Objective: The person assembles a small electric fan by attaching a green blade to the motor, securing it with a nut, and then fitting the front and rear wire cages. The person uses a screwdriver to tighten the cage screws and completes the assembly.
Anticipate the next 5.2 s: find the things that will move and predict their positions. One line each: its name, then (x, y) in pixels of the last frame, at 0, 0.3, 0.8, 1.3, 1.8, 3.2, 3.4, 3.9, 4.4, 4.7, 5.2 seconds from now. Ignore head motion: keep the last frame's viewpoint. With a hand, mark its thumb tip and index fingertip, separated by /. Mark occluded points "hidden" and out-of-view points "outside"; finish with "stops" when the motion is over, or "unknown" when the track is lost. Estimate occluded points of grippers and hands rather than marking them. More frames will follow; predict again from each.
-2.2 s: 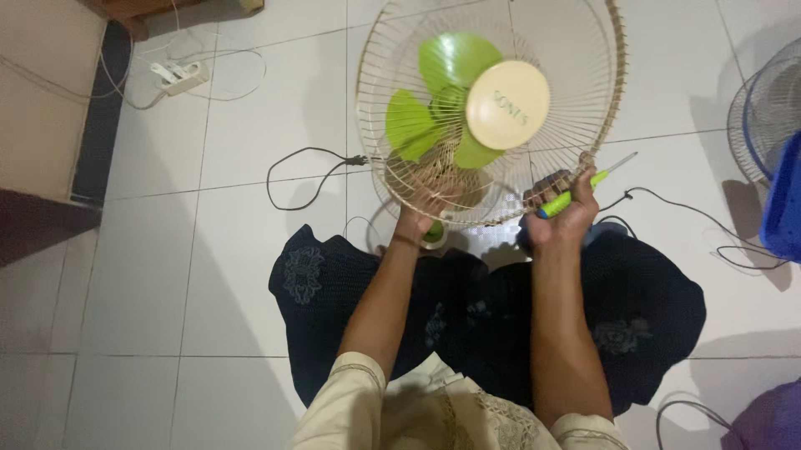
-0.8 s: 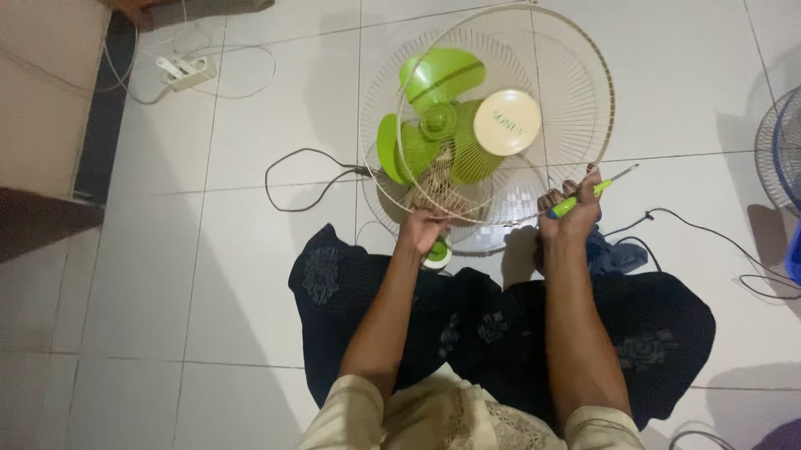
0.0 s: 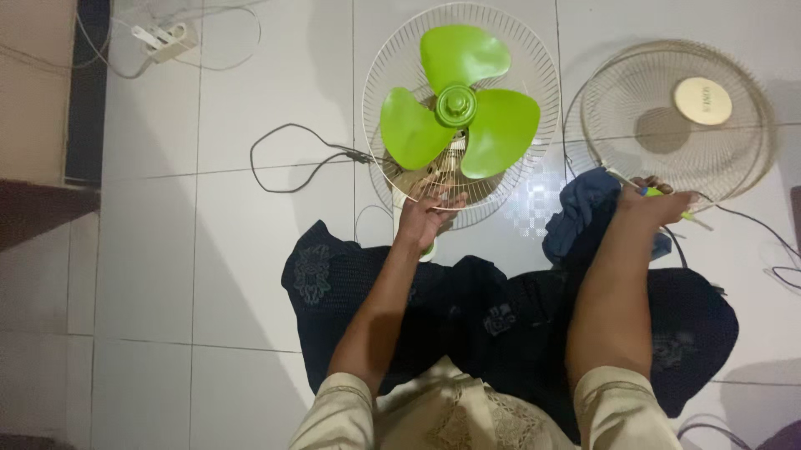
cream SONUS front fan cage: (682, 119) (669, 121) (659, 127) stops
green-handled screwdriver: (670, 205) (678, 216) (555, 191) (512, 220) stops
fan body with green blades and rear cage: (456, 108) (456, 107) (457, 106) (462, 109) (462, 98) (439, 108) (426, 108) (414, 114) (413, 118) (417, 108) (429, 123)
left hand: (438, 200)/(437, 173) (436, 196)/(434, 184) (438, 193)/(434, 188) (443, 197)/(440, 201) (387, 257)/(374, 251) (425, 228)/(419, 217) (426, 228)/(419, 221) (433, 231)/(423, 226) (442, 230)/(432, 227) (447, 218)/(437, 215) (467, 235)/(466, 211)
right hand: (704, 199)/(673, 187) (686, 195)/(692, 209) (539, 195)/(558, 189) (442, 186)/(439, 189) (423, 186)/(430, 174) (429, 184)/(434, 165) (427, 177)/(434, 165) (430, 181)/(432, 171) (435, 180)/(443, 168) (436, 179)/(444, 162) (455, 190)/(464, 167)

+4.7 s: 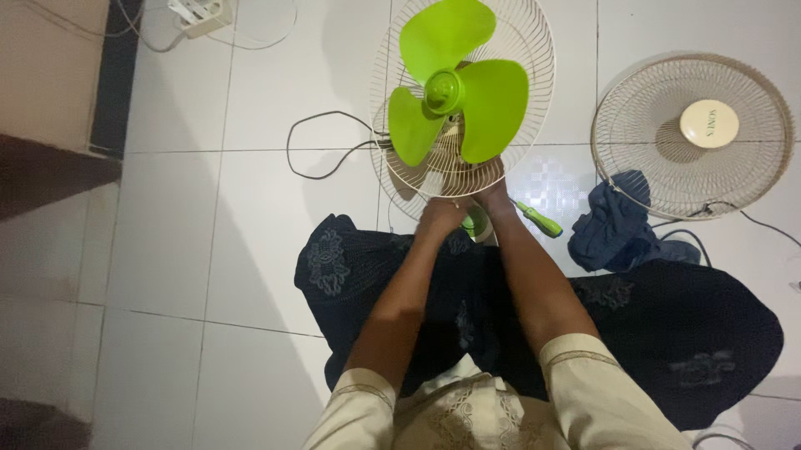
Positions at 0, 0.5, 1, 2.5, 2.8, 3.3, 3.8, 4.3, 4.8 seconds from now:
cream SONUS front fan cage: (698, 131) (698, 131) (698, 131) (732, 124) (749, 108) outside (595, 80) (488, 152) (490, 160)
fan body with green blades and rear cage: (443, 94) (454, 110) (482, 144) (493, 169) stops
left hand: (467, 209)/(456, 206) (486, 228)/(486, 203) (509, 228)/(523, 194) (512, 275)/(517, 263) (514, 302)/(516, 271) (455, 218)/(468, 223) (407, 121)/(433, 101) (379, 166)/(389, 160) (391, 172)/(398, 167)
right hand: (458, 169)/(468, 152) (477, 180)/(488, 158) (499, 198)/(500, 184) (750, 177)/(753, 197) (775, 170)/(749, 180) outside (781, 146)/(770, 115) (637, 168)/(623, 174) (638, 166)/(637, 162)

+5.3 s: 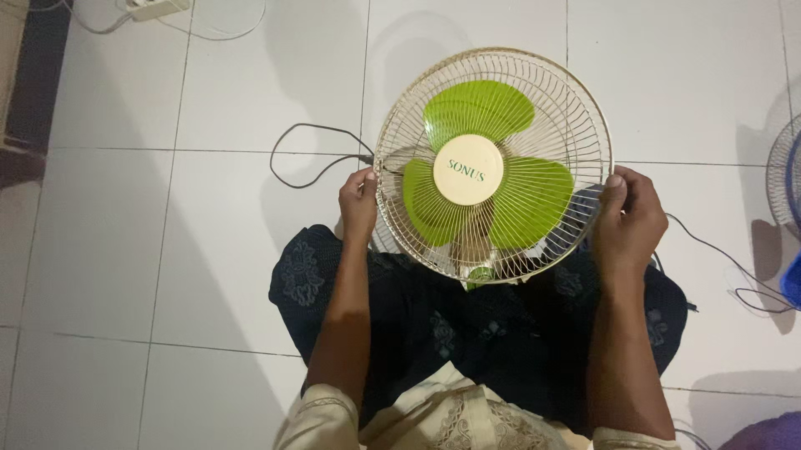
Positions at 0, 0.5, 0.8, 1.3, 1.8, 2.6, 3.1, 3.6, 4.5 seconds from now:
right hand: (618, 177)/(613, 173) (610, 177)/(609, 173) (609, 178)/(609, 174) (604, 182)/(603, 176) (604, 183)/(603, 179) (602, 186)/(599, 182) (598, 183)/(597, 178) (600, 184)/(597, 178) (608, 185)/(601, 167)

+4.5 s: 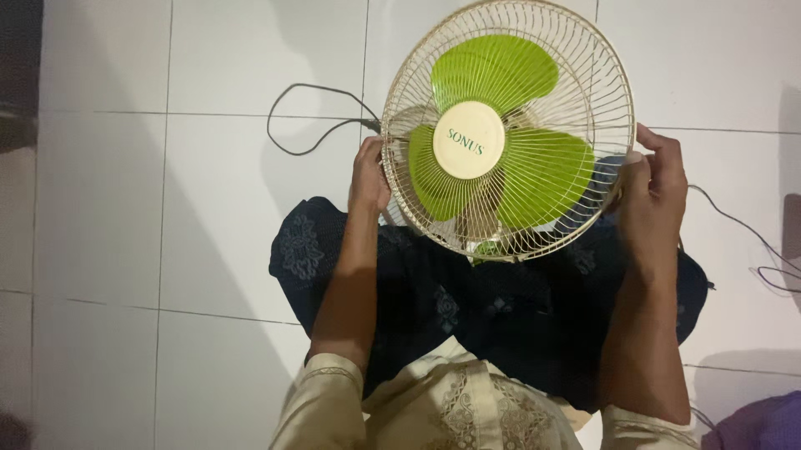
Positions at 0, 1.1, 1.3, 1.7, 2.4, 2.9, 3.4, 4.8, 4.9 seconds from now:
left hand: (379, 141)/(389, 141) (406, 212)/(415, 209) (407, 211)/(414, 211) (400, 199)/(410, 190) (395, 185)/(408, 178) (386, 147)/(400, 142) (383, 117)/(396, 110) (391, 83)/(402, 88) (391, 83)/(404, 89)
right hand: (635, 154)/(628, 134) (582, 226)/(600, 214) (582, 226)/(597, 214) (579, 224)/(593, 211) (575, 224)/(597, 198) (603, 190)/(613, 158) (626, 132)/(621, 117) outside outside

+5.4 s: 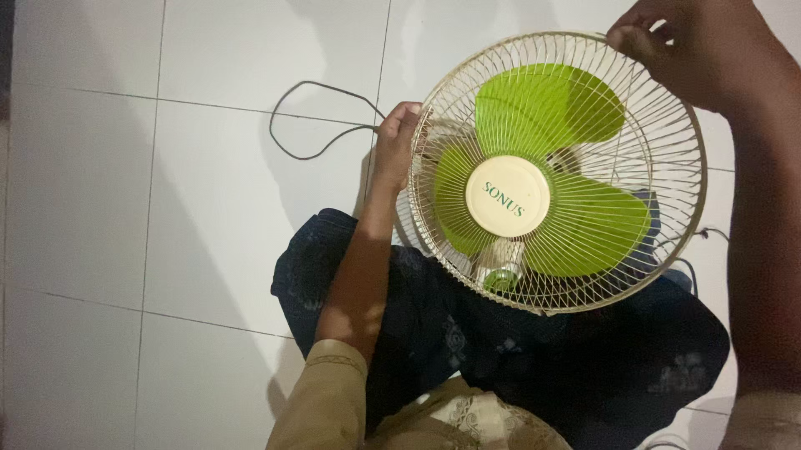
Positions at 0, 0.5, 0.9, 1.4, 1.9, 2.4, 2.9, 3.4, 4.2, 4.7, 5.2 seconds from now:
left hand: (415, 109)/(428, 114) (416, 107)/(428, 112) (416, 106)/(431, 111) (416, 106)/(432, 113) (432, 92)/(443, 86) (449, 71)/(460, 78) (463, 65)/(470, 66) (484, 54)/(485, 58) (494, 46)/(492, 55) (491, 46)/(483, 65) (489, 51)/(486, 65)
right hand: (618, 35)/(621, 36) (615, 34)/(627, 55) (613, 40)/(621, 47) (605, 39)/(606, 38) (607, 32)/(609, 34) (600, 33)/(611, 40) (595, 30)/(609, 40) (590, 34)/(601, 37) (580, 35)/(596, 29) unknown

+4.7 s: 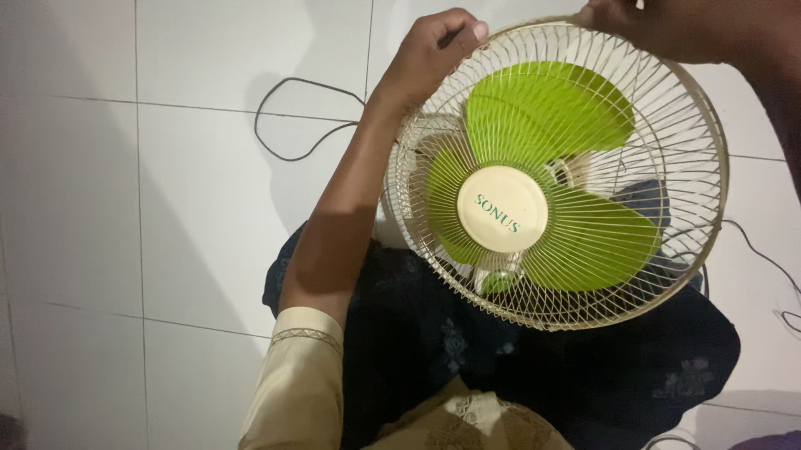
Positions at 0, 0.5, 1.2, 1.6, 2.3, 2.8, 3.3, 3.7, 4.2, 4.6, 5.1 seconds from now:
cream SONUS front fan cage: (536, 189) (545, 188) (541, 182) (542, 184) (537, 188) (525, 205) (517, 199) (496, 199) (492, 179) (544, 163) (515, 144)
fan body with green blades and rear cage: (511, 195) (519, 195) (520, 191) (522, 192) (526, 190) (536, 181) stops
left hand: (486, 30)/(478, 50) (483, 36)/(481, 51) (471, 32)/(478, 37) (473, 32)/(478, 37) (467, 34)/(468, 37) (454, 39)/(443, 59) (406, 192)/(374, 172) (491, 292)/(504, 280) (463, 332)/(441, 280) (444, 318)/(420, 285) (440, 277)/(428, 238)

